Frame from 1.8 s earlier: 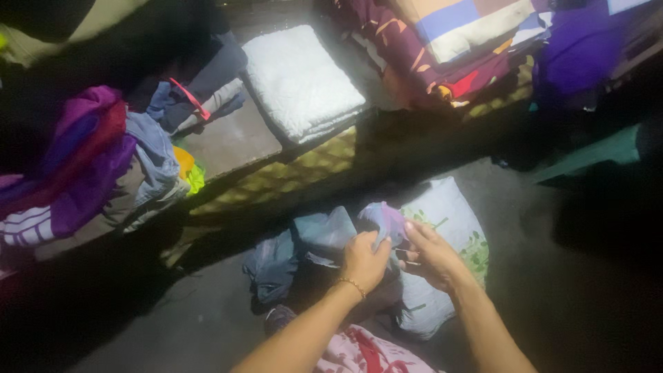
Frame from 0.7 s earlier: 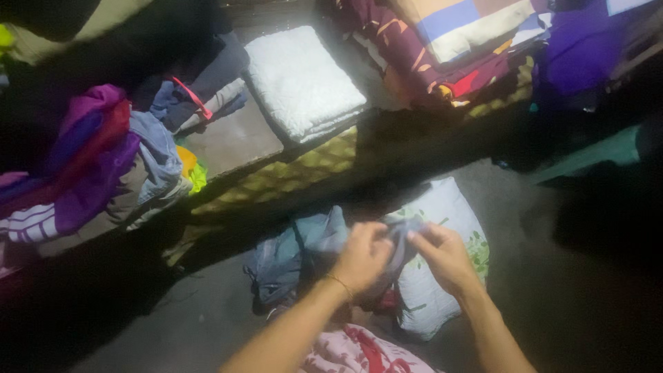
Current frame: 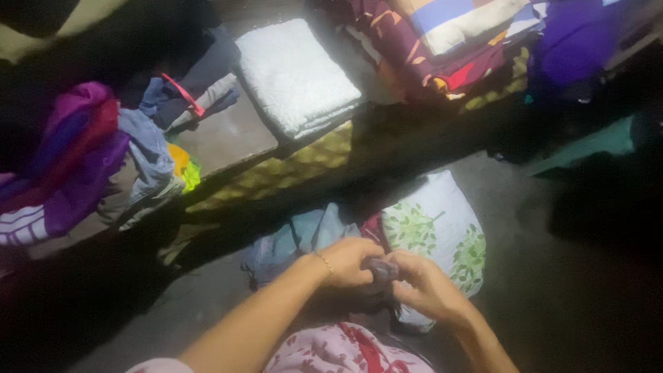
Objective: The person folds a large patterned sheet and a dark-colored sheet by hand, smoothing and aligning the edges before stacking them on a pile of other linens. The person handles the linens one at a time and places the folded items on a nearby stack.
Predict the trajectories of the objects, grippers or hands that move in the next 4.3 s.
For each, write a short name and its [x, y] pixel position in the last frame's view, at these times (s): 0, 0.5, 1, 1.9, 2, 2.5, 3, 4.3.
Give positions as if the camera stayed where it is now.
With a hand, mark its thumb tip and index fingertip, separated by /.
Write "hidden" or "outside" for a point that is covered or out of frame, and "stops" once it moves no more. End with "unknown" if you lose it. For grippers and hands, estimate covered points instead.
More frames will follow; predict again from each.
left hand: [371, 275]/[380, 261] [375, 264]/[378, 253] [438, 178]/[429, 173] [413, 152]/[413, 149] [413, 136]/[415, 135] [428, 211]/[419, 190] [418, 226]/[413, 204] [348, 217]/[352, 204]
right hand: [394, 285]/[381, 273] [403, 267]/[397, 263] [386, 233]/[384, 217] [414, 200]/[406, 183] [449, 181]/[440, 159] [443, 207]/[436, 187] [491, 183]/[479, 193] [626, 188]/[601, 196]

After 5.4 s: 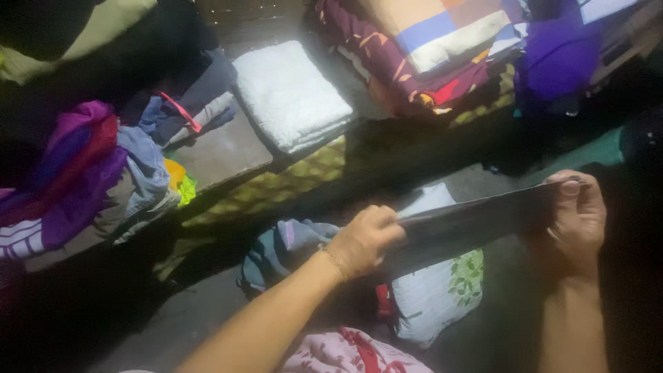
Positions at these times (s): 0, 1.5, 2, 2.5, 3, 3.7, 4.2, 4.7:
left hand: [388, 243]/[397, 234] [445, 273]/[448, 266] [409, 243]/[402, 231] [407, 268]/[402, 254] [360, 241]/[341, 243] [385, 235]/[371, 236] [408, 224]/[395, 229] [331, 291]/[310, 281]
right hand: [564, 186]/[544, 193] [565, 193]/[550, 198] [513, 183]/[498, 175] [497, 180]/[490, 174] [576, 203]/[577, 193] [577, 216]/[570, 211] [406, 232]/[395, 223] [498, 248]/[502, 260]

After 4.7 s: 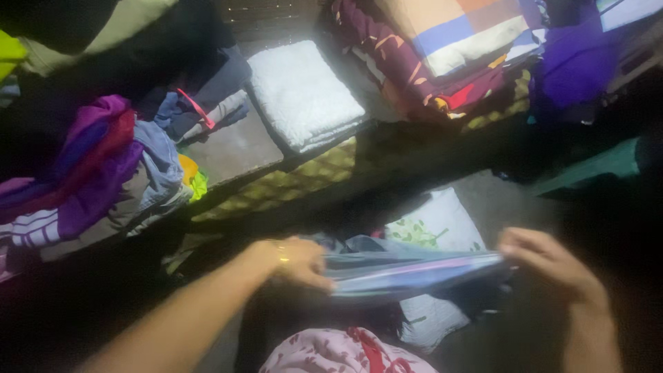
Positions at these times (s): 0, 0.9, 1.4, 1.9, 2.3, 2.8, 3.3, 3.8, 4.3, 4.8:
left hand: [333, 292]/[312, 281] [247, 182]/[230, 189] [254, 190]/[232, 191] [351, 201]/[346, 200] [404, 201]/[398, 198] [392, 211]/[405, 191] [430, 198]/[421, 191] [454, 253]/[451, 260] [285, 195]/[279, 191] [418, 197]/[420, 179]
right hand: [500, 251]/[504, 262] [596, 230]/[581, 231] [616, 247]/[601, 242] [463, 215]/[466, 201] [400, 211]/[391, 206] [511, 189]/[515, 202] [593, 186]/[584, 207] [538, 159]/[534, 156] [582, 187]/[569, 188] [520, 212]/[510, 209]

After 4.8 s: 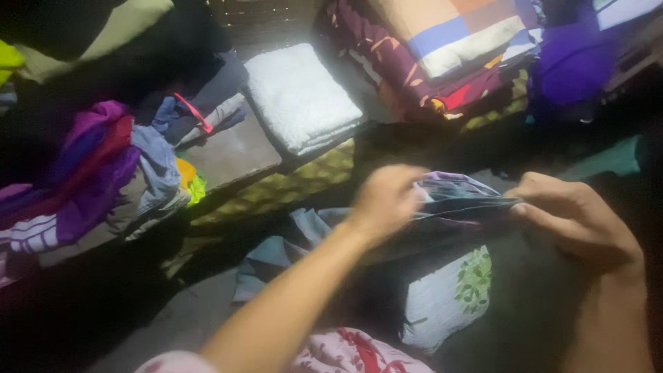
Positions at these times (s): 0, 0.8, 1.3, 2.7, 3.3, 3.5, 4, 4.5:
left hand: [418, 199]/[420, 181] [427, 236]/[447, 224] [431, 228]/[423, 216] [469, 205]/[460, 208] [440, 230]/[450, 201] [427, 228]/[441, 212] [458, 264]/[448, 237] [459, 233]/[463, 219]
right hand: [520, 213]/[510, 211] [537, 203]/[527, 202] [553, 191]/[542, 192] [534, 187]/[522, 173] [461, 232]/[461, 230] [493, 214]/[491, 220] [603, 215]/[595, 228] [613, 217]/[603, 233]

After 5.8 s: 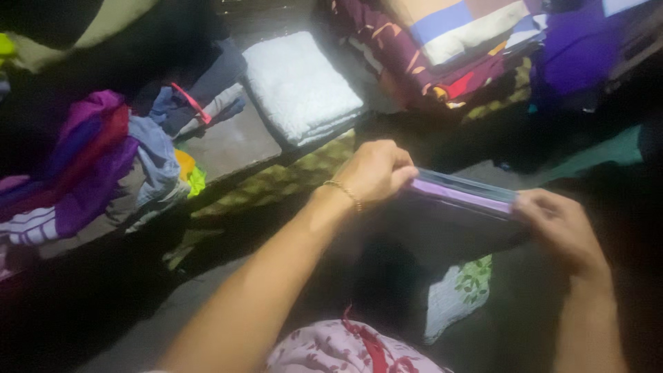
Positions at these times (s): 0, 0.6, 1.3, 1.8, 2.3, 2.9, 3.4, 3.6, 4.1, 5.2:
left hand: [414, 174]/[407, 175] [444, 221]/[441, 202] [429, 235]/[427, 220] [377, 269]/[367, 274] [468, 274]/[472, 259] [477, 227]/[471, 209] [473, 233]/[475, 220] [481, 223]/[475, 210] [448, 176]/[444, 173] [449, 224]/[445, 209]
right hand: [513, 202]/[512, 198] [454, 202]/[439, 213] [470, 215]/[472, 222] [584, 189]/[575, 200] [607, 192]/[600, 195] [604, 191]/[601, 187] [604, 191]/[602, 182] [599, 185]/[600, 174] [516, 183]/[526, 170] [557, 183]/[542, 206]

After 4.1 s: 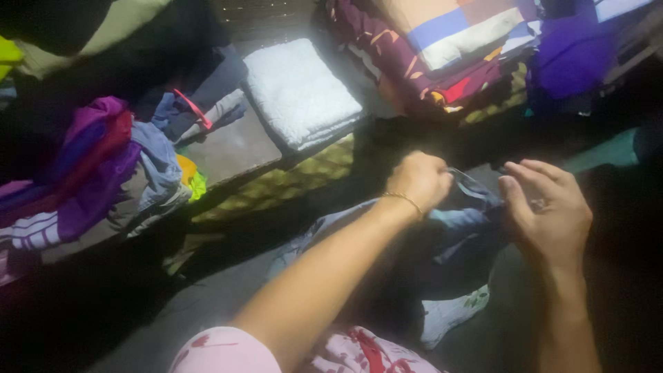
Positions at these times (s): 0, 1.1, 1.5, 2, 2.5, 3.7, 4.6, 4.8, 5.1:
left hand: [444, 174]/[441, 172] [446, 223]/[442, 207] [434, 207]/[444, 192] [494, 259]/[498, 235] [494, 248]/[498, 231] [418, 234]/[414, 235] [442, 241]/[422, 232] [438, 241]/[428, 228] [422, 223]/[420, 217]
right hand: [512, 181]/[521, 168] [552, 181]/[537, 204] [610, 183]/[584, 209] [615, 196]/[593, 219] [611, 195]/[592, 222] [619, 183]/[595, 212] [634, 189]/[607, 207] [641, 193]/[613, 208] [651, 196]/[622, 208]

